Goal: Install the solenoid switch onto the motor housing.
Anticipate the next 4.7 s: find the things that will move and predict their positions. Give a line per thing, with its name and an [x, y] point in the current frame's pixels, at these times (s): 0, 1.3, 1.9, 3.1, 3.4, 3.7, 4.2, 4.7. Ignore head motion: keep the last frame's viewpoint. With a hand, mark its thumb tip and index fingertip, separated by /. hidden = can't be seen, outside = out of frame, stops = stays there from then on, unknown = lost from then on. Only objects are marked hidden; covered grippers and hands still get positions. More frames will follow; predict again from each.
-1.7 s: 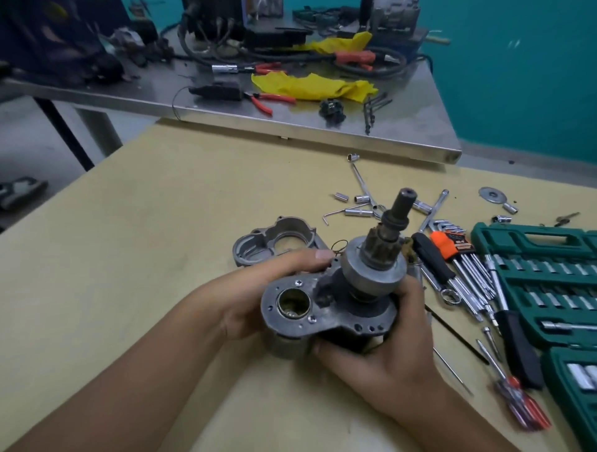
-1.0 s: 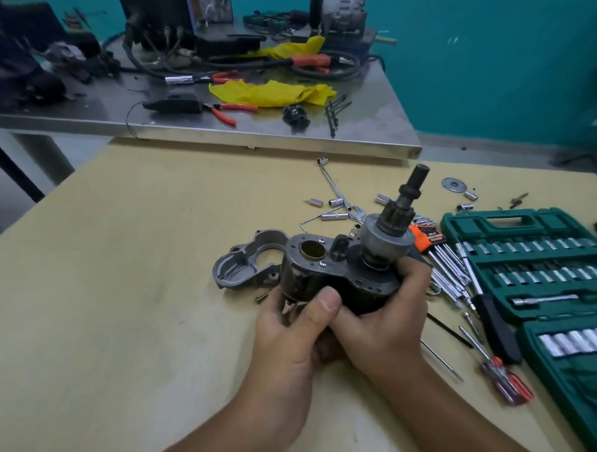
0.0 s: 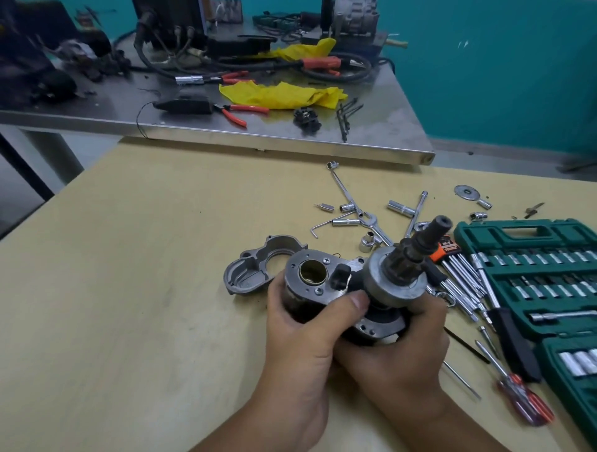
black starter motor with solenoid: [353, 296] [170, 225] [161, 225] [210, 232] [213, 227] [215, 236] [218, 244] [217, 249]
black coil spring: [336, 267] [336, 267] [348, 292] [350, 294] [351, 299] [353, 303] [349, 302] [340, 303]
left hand: [375, 314]/[329, 265] [161, 213]/[161, 212] [183, 222]/[129, 207] [239, 242]/[182, 199] [239, 238]/[182, 196] [234, 213]/[186, 210] [231, 208]/[199, 213] [233, 202]/[213, 222]
right hand: [327, 338]/[387, 283] [347, 311]/[347, 279] [338, 305]/[352, 293] [347, 308]/[349, 290] [346, 305]/[351, 280] [352, 313]/[354, 306] [362, 304]/[349, 298] [355, 301]/[345, 298]

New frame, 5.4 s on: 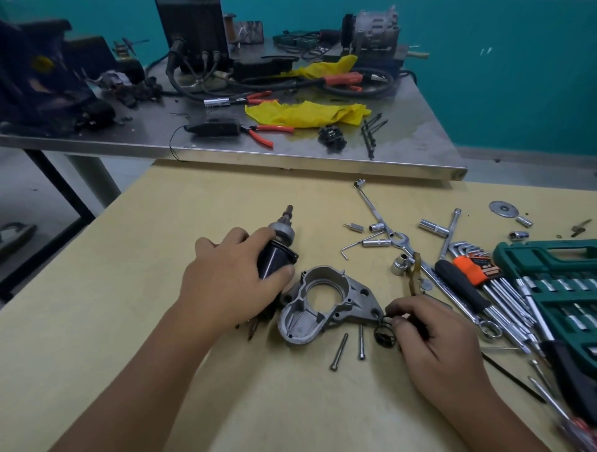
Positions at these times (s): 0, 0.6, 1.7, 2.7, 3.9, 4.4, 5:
black starter motor with solenoid: [272, 266] [268, 275] [258, 260] [250, 261] [260, 259] [232, 286] [213, 277]
tan shift fork with metal plunger: [415, 275] [415, 275] [457, 261] [353, 351] [352, 335] stops
left hand: [298, 266]/[279, 226] [274, 321]/[280, 244] [284, 289]/[260, 230] [341, 303]/[337, 295] [281, 289]/[252, 231] [203, 332]/[241, 244] [230, 287]/[212, 265]
right hand: [401, 320]/[386, 316] [404, 319]/[396, 311] [446, 289]/[442, 276] [338, 378]/[348, 361] [342, 372]/[342, 341] [345, 377]/[344, 344] [342, 382]/[340, 347]

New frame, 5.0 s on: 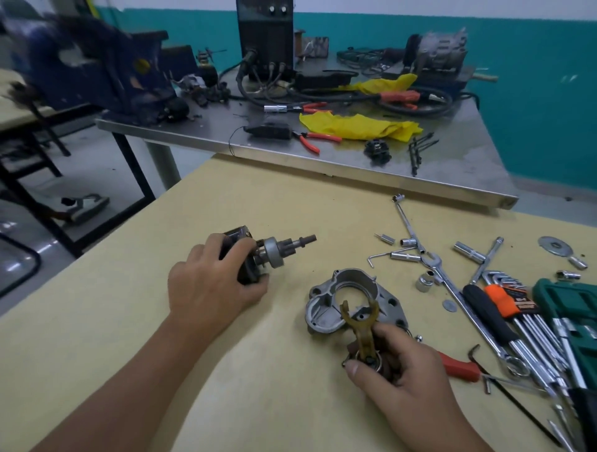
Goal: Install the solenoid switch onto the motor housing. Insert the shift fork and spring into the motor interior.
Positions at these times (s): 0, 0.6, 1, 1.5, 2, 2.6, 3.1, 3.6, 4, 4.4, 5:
black starter motor with solenoid: [247, 258] [306, 280] [413, 405] [383, 388] [374, 383] [363, 392] [361, 394] [360, 390] [362, 387] [365, 392] [359, 376]
tan shift fork with metal plunger: [364, 333] [488, 295] [549, 351] [429, 332] [429, 320] [419, 332] [407, 337] [398, 330] [408, 327] [425, 326] [520, 261]
left hand: [260, 271]/[248, 248] [285, 269]/[306, 230] [401, 359]/[422, 328] [379, 336]/[401, 316] [371, 333]/[395, 310] [361, 342]/[396, 311] [370, 328]/[394, 312] [363, 326]/[391, 319] [363, 322]/[392, 313] [368, 346]/[392, 315] [349, 331]/[380, 321]
right hand: [347, 373]/[350, 341] [449, 322]/[470, 299] outside/[538, 334] [463, 323]/[433, 323] [407, 320]/[412, 323] [389, 337]/[394, 334] [399, 354]/[397, 336] [443, 357]/[416, 330] [465, 347]/[434, 329] [470, 316]/[444, 299] [593, 284]/[564, 272]

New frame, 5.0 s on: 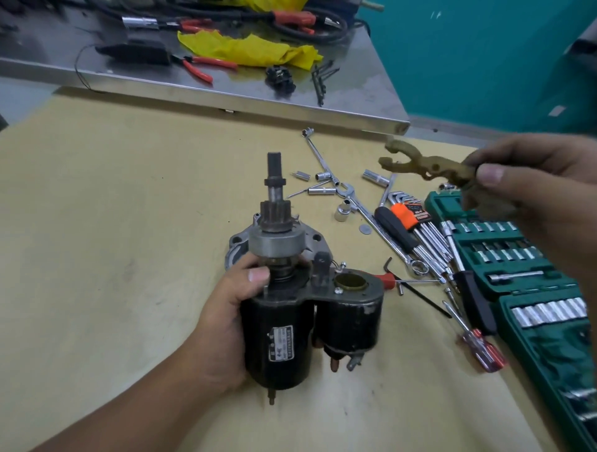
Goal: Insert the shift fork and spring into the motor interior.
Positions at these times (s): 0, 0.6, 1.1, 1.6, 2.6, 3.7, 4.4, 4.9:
black starter motor with solenoid: [297, 317] [243, 279] [234, 271] [224, 260] [242, 274] [243, 280] [239, 269] [237, 266]
tan shift fork with metal plunger: [432, 166] [396, 215] [357, 229] [317, 259] [286, 237] [285, 227] [255, 205] [252, 198]
left hand: [278, 273]/[309, 255] [221, 259]/[256, 228] [215, 240]/[254, 219] [197, 229]/[238, 210] [215, 215]/[253, 203] [213, 214]/[260, 209] [215, 212]/[248, 196] [206, 209]/[244, 194]
right hand: [496, 173]/[465, 172] [378, 250]/[376, 229] [332, 263]/[339, 239] [306, 294]/[312, 249] [327, 248]/[290, 216] [277, 241]/[286, 243] [275, 210]/[269, 192] [286, 230]/[277, 191]

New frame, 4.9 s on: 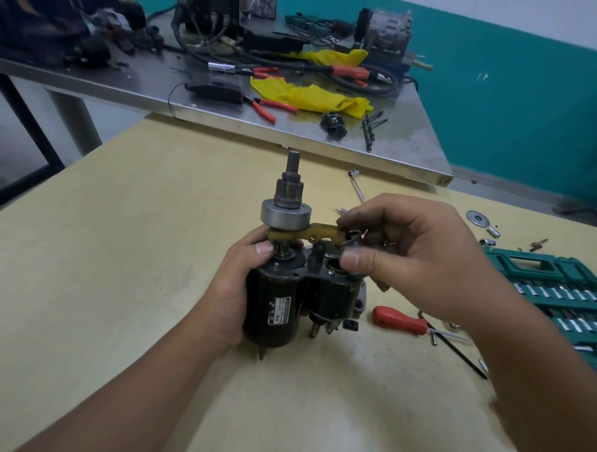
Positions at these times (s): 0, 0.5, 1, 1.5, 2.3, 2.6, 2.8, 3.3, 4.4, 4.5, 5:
black starter motor with solenoid: [289, 289] [290, 289] [288, 290] [287, 285] [293, 297] [295, 297] [294, 300] [295, 303] [291, 296] stops
tan shift fork with metal plunger: [317, 232] [319, 235] [317, 236] [315, 228] [324, 238] [328, 241] [329, 246] [330, 252] [323, 250] [320, 246] [321, 244]
left hand: [274, 236]/[302, 225] [273, 249]/[303, 227] [272, 248]/[304, 228] [270, 247]/[299, 221] [274, 267]/[305, 235] [279, 266]/[310, 235] [272, 270]/[307, 237] [273, 277]/[308, 238] [271, 274]/[301, 244] [269, 270]/[296, 240] [273, 266]/[305, 232]
right hand: [343, 264]/[339, 229] [346, 267]/[338, 221] [338, 256]/[338, 253] [337, 247]/[336, 238] [335, 260]/[331, 239] [350, 261]/[332, 244] [347, 277]/[345, 248] [341, 283]/[337, 257] [348, 275]/[335, 253] [343, 270]/[331, 244] [330, 264]/[330, 246]

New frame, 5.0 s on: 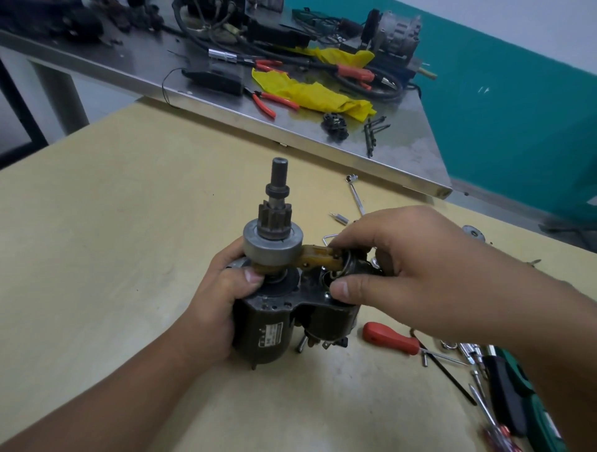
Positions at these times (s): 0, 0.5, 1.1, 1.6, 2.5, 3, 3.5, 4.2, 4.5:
black starter motor with solenoid: [280, 306] [278, 300] [295, 318] [283, 313] [286, 321] [282, 318] [279, 315] [277, 310] [282, 317]
tan shift fork with metal plunger: [317, 257] [318, 249] [343, 256] [335, 261] [346, 280] [343, 280] [334, 279] [320, 260] [329, 264]
left hand: [262, 275]/[299, 241] [281, 279]/[287, 239] [294, 307]/[299, 282] [284, 294]/[300, 257] [286, 301]/[304, 260] [280, 300]/[297, 260] [271, 300]/[293, 261] [264, 287]/[286, 252] [270, 285]/[294, 258]
right hand: [326, 282]/[326, 259] [334, 270]/[333, 246] [346, 278]/[343, 244] [341, 286]/[344, 252] [342, 294]/[352, 257] [336, 302]/[354, 263] [340, 299]/[338, 254] [294, 326]/[350, 248] [298, 324]/[348, 282]

